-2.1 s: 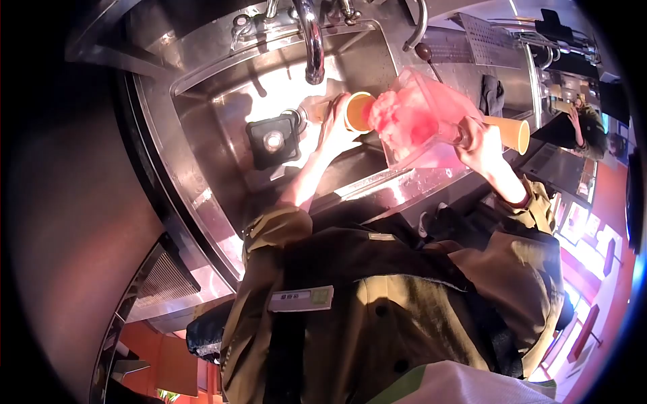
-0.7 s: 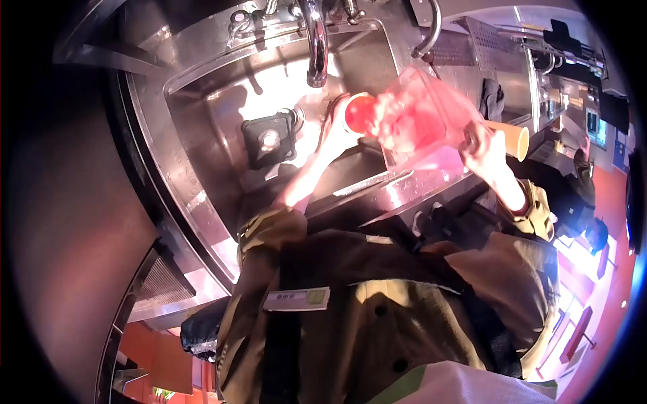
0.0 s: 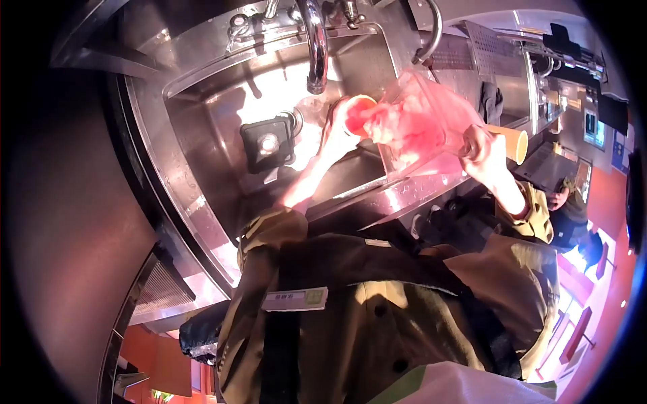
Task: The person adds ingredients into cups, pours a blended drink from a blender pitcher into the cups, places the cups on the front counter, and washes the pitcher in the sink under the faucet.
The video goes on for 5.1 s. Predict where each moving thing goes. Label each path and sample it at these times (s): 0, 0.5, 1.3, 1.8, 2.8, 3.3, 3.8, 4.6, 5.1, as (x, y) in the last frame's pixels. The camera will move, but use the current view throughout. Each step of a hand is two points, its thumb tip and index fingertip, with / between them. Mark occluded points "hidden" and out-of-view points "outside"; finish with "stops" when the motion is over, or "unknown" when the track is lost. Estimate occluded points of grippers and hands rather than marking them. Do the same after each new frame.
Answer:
clear blender pitcher: (427, 125) (427, 125) (458, 144) (502, 206) (487, 208) (456, 189) (439, 157) (432, 157) (433, 156)
yellow paper cup: (354, 115) (354, 115) (369, 112) (465, 89) stops
yellow paper cup: (508, 143) (508, 143) (508, 143) (508, 143) (494, 128) (384, 159) (371, 136) (364, 136) (365, 139)
left hand: (374, 131)/(372, 108) (376, 129)/(371, 107) (381, 140)/(373, 105) (466, 113)/(475, 72) (487, 147)/(494, 101) (385, 173)/(389, 136) (383, 155)/(385, 120) (377, 156)/(368, 116) (377, 156)/(368, 120)
right hand: (467, 144)/(466, 136) (468, 144)/(468, 138) (498, 177)/(505, 171) (507, 244)/(510, 240) (487, 245)/(491, 244) (484, 204)/(488, 203) (470, 173)/(474, 169) (466, 173)/(470, 169) (464, 173)/(467, 166)

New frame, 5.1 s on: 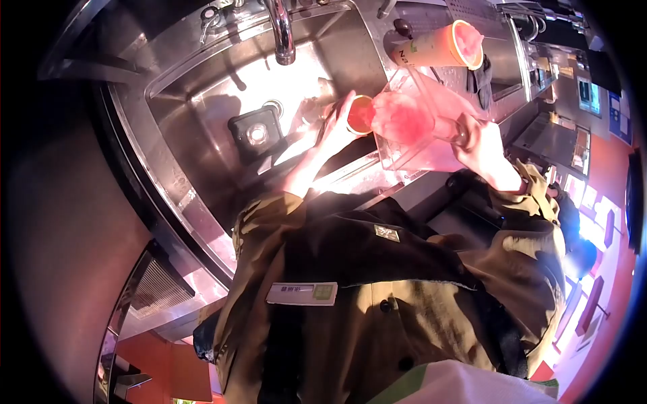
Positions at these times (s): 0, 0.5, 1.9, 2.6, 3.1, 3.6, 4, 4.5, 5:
clear blender pitcher: (423, 119) (418, 117) (412, 115) (413, 118) (406, 117) (413, 115) (485, 161) (511, 175) (510, 176)
yellow paper cup: (352, 114) (352, 110) (351, 110) (354, 109) (347, 108) (349, 107) (404, 116) (464, 105) (475, 98)
left hand: (367, 131)/(352, 93) (365, 128)/(354, 89) (368, 126)/(350, 87) (369, 127)/(353, 89) (363, 125)/(343, 85) (364, 126)/(346, 85) (418, 151)/(399, 94) (481, 139)/(480, 82) (492, 133)/(495, 76)
right hand: (457, 133)/(459, 126) (451, 131)/(455, 125) (442, 121)/(450, 116) (443, 120)/(449, 115) (436, 124)/(442, 119) (455, 134)/(461, 126) (511, 200)/(515, 189) (517, 212)/(524, 203) (515, 213)/(522, 203)

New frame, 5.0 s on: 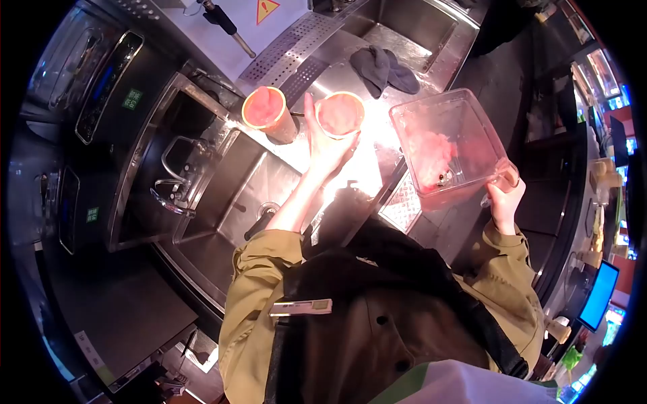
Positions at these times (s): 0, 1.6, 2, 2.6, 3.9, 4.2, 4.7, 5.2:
clear blender pitcher: (448, 146) (255, 220) (253, 218) (254, 216) (262, 218) (225, 240) (239, 200) (260, 213)
yellow paper cup: (269, 113) (284, 207) (282, 208) (281, 208) (262, 214) (215, 264) (217, 296) (194, 289)
left hand: (362, 137)/(304, 98) (294, 215)/(267, 195) (265, 202)/(280, 196) (285, 214)/(265, 198) (271, 221)/(247, 204) (224, 267)/(186, 281) (229, 312)/(204, 306) (201, 297)/(163, 300)
right hand: (488, 182)/(494, 160) (290, 213)/(285, 205) (283, 212)/(282, 202) (285, 206)/(282, 201) (309, 201)/(306, 189) (245, 207)/(253, 209) (268, 192)/(264, 195) (203, 170)/(198, 162)

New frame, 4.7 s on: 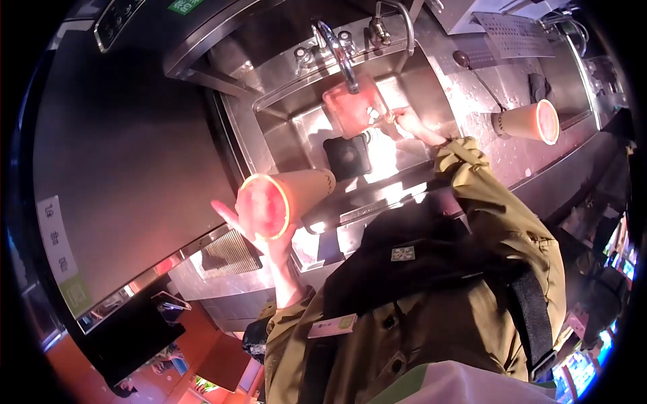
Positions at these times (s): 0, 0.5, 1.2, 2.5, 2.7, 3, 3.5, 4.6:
clear blender pitcher: (356, 106) (368, 133) stops
yellow paper cup: (281, 198) (300, 180) (363, 205) (455, 196) (456, 155) (441, 144) (470, 166) (557, 306)
left hand: (295, 227)/(257, 204) (309, 205)/(229, 183) (348, 217)/(237, 173) (364, 84)/(374, 84) (363, 103)/(363, 85) (384, 154)/(414, 129) (350, 130)/(358, 128) (541, 156)/(540, 116)
right hand: (392, 118)/(384, 118) (354, 52)/(353, 41) (355, 143)/(341, 128) (428, 211)/(440, 161) (439, 177)/(452, 149) (429, 171)/(443, 133) (445, 182)/(457, 163) (528, 275)/(548, 282)

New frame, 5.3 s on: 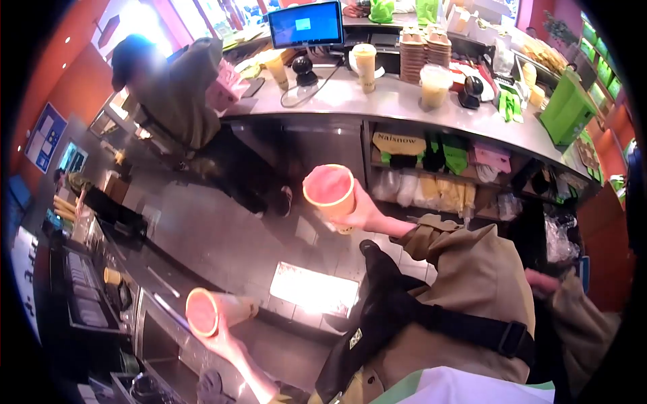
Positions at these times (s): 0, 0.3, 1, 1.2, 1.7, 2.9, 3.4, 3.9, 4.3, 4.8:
yellow paper cup: (332, 196) (336, 77) (334, 43) (334, 47) (326, 51) hidden hidden hidden hidden hidden
yellow paper cup: (216, 311) (273, 123) (314, 64) (313, 63) (310, 64) hidden hidden hidden hidden hidden
left hand: (220, 315)/(190, 314) (278, 130)/(252, 125) (325, 69)/(306, 61) (324, 66)/(303, 61) (288, 182)/(274, 187) outside outside outside outside outside
right hand: (333, 221)/(337, 179) (334, 107)/(345, 86) (332, 66)/(348, 55) (334, 76)/(351, 67) (304, 113)/(303, 107) outside outside outside outside outside

